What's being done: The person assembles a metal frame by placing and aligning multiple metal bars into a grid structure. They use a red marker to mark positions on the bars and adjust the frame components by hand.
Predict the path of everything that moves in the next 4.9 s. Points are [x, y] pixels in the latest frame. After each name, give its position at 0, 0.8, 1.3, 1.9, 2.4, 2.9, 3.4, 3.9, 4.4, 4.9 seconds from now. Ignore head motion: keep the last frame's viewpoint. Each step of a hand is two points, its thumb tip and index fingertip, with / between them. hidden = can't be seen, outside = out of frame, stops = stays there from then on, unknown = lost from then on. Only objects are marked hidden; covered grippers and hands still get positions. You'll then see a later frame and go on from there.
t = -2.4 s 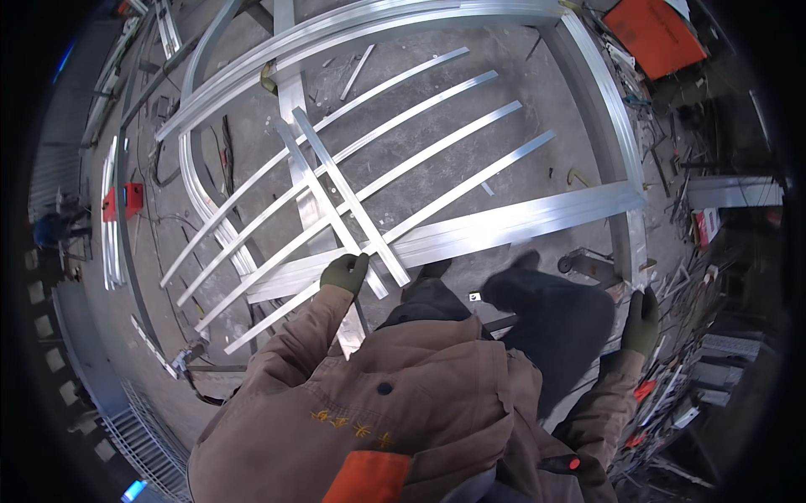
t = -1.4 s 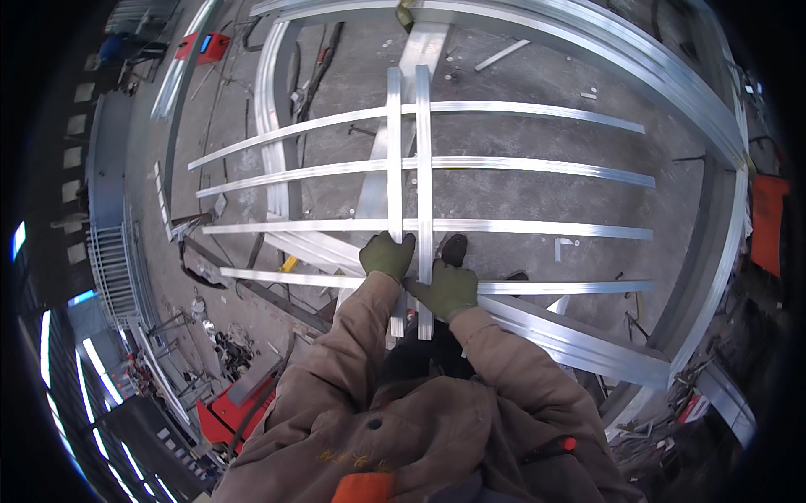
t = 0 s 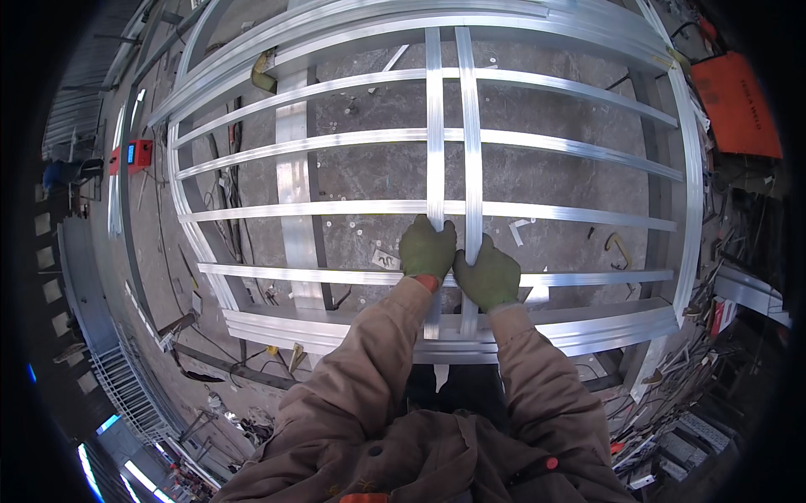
aluminum bar grid panel: [453, 172] [450, 165] [456, 168] [459, 224] [457, 203] [452, 167] [454, 165] [455, 168] stops
left hand: [449, 222]/[429, 228] [448, 220]/[428, 228] [454, 216]/[436, 221] [449, 349]/[447, 338] [464, 316]/[454, 292] [488, 304]/[457, 283] [486, 292]/[459, 281] [484, 290]/[461, 290] stops
right hand: [461, 254]/[481, 244] [461, 253]/[484, 241] [464, 248]/[487, 240] [463, 246]/[489, 236] [463, 242]/[485, 234] [466, 245]/[484, 239] [464, 244]/[485, 238] [450, 105]/[477, 106] [449, 104]/[465, 108] [452, 108]/[466, 106]

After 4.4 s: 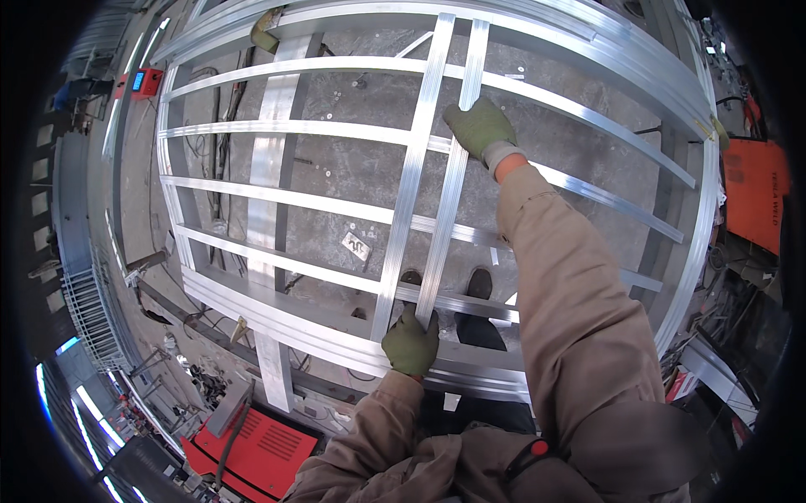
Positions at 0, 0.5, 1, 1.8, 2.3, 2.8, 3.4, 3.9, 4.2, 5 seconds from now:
aluminum bar grid panel: [432, 182] [432, 186] [433, 185] [432, 183] [434, 183] [446, 184] [450, 180] [465, 194] [449, 239] [417, 171]
left hand: [435, 316]/[411, 308] [436, 317]/[412, 308] [437, 318]/[414, 308] [436, 315]/[411, 308] [439, 314]/[414, 310] [450, 320]/[428, 313] [450, 326]/[431, 312] [453, 321]/[438, 312] [449, 320]/[437, 307] [427, 300]/[409, 299]
right hand: [448, 110]/[467, 117] [450, 114]/[469, 115] [453, 114]/[470, 115] [453, 110]/[473, 115] [452, 114]/[474, 115] [452, 75]/[489, 74] [434, 35]/[464, 32] [441, 42]/[465, 32] [427, 43]/[464, 27] [570, 340]/[599, 328]

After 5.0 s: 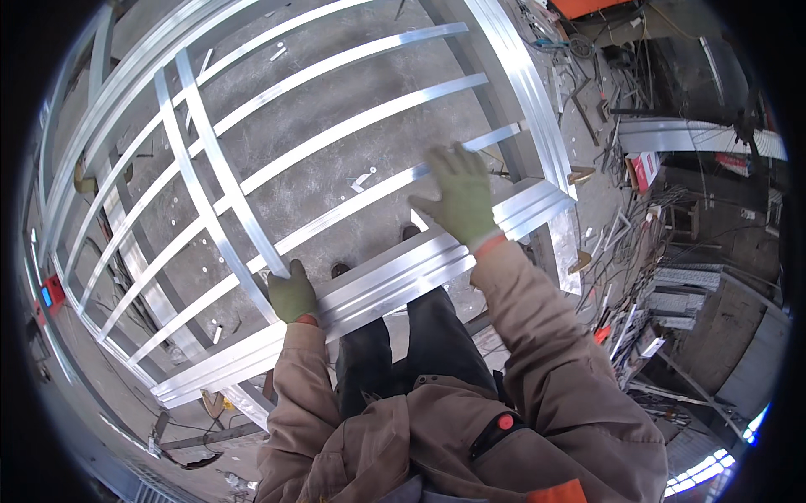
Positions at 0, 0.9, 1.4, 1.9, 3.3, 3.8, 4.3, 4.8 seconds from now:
aluminum bar grid panel: [212, 176] [201, 179] [215, 171] [220, 159] [207, 172] [209, 172] [206, 178] [204, 178]
right hand: [419, 186]/[435, 153] [401, 187]/[405, 169] [415, 184]/[417, 167] [356, 215]/[358, 193] [308, 245]/[318, 227] [314, 243]/[328, 222] [299, 166]/[313, 136] [327, 155]/[344, 139]

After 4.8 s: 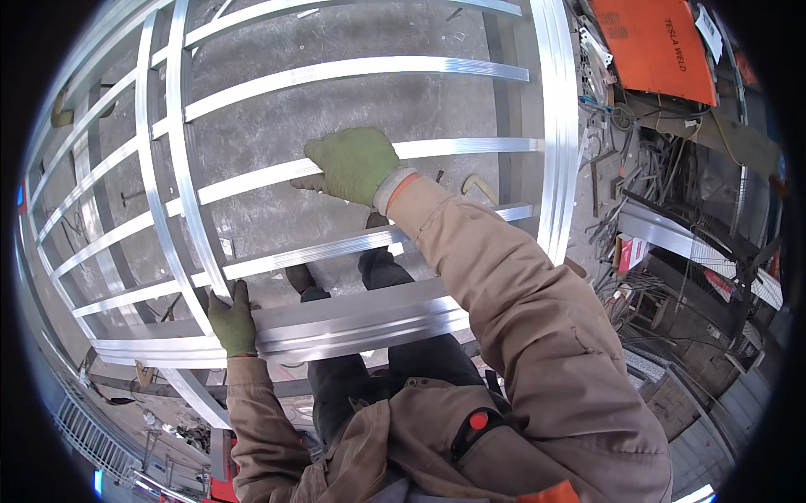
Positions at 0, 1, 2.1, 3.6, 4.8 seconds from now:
aluminum bar grid panel: [165, 166] [170, 168] [179, 161] [209, 152] [183, 170]
left hand: [240, 284]/[232, 283] [246, 287]/[235, 288] [255, 285]/[236, 286] [265, 282]/[247, 285] [261, 289]/[240, 290]
right hand: [302, 185]/[329, 166] [291, 86]/[328, 60] [318, 12]/outside [183, 70]/[175, 51] [206, 52]/[232, 24]

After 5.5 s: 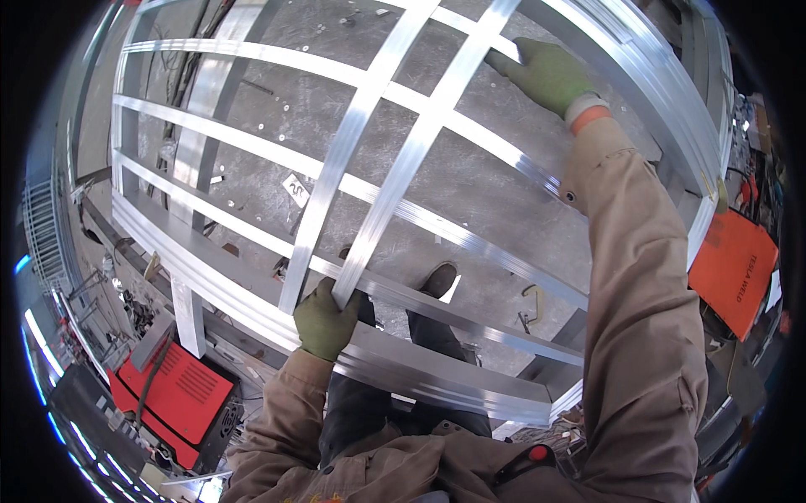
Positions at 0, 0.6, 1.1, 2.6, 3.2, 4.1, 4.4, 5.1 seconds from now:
aluminum bar grid panel: [384, 141] [386, 141] [381, 145] [371, 147] [383, 149] [388, 153] [387, 153] [404, 159]
left hand: [357, 295]/[334, 283] [360, 298]/[337, 287] [361, 301]/[338, 291] [363, 301]/[338, 291] [366, 302]/[342, 292] [429, 44]/[414, 38] [424, 45]/[411, 42] outside
right hand: [487, 54]/[516, 59] [482, 47]/[502, 44] [480, 46]/[501, 47] [486, 55]/[486, 49] [496, 57]/[502, 48] [491, 57]/[499, 51] [493, 58]/[498, 49] [503, 64]/[509, 52]

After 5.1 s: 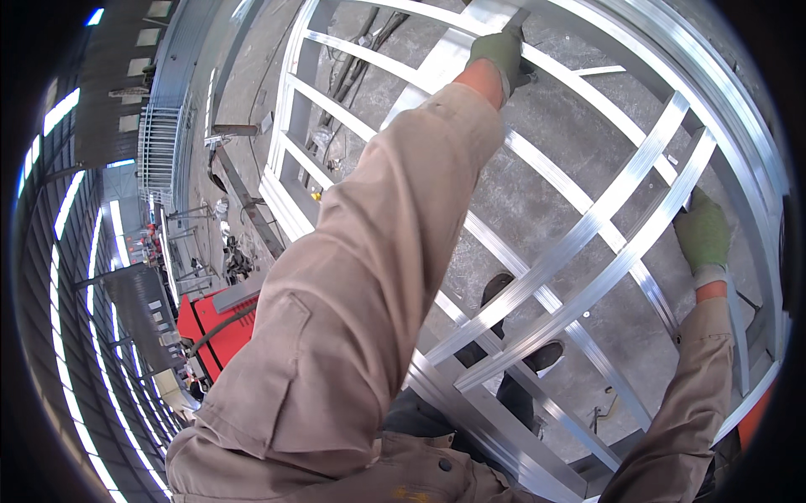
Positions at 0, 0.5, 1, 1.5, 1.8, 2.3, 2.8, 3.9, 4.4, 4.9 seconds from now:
aluminum bar grid panel: [579, 268] [584, 270] [549, 251] [520, 226] [525, 229] [573, 261] [572, 269] [607, 266] [558, 266] [535, 182]
left hand: [527, 35]/[517, 44] [517, 29]/[530, 49] [495, 25]/[506, 42] [459, 17]/[466, 26] [463, 19]/[472, 30] [554, 123]/[528, 87] [535, 370]/[546, 338] [400, 206]/[388, 219] [388, 206]/[381, 212] [377, 184]/[364, 187]
right hand: [679, 205]/[685, 190] [681, 207]/[689, 191] [674, 203]/[678, 192] [686, 224]/[686, 210] [689, 226]/[687, 211] [704, 249]/[703, 233] [705, 230]/[701, 221] [728, 258]/[736, 242] [716, 272]/[740, 243] [556, 438]/[592, 430]

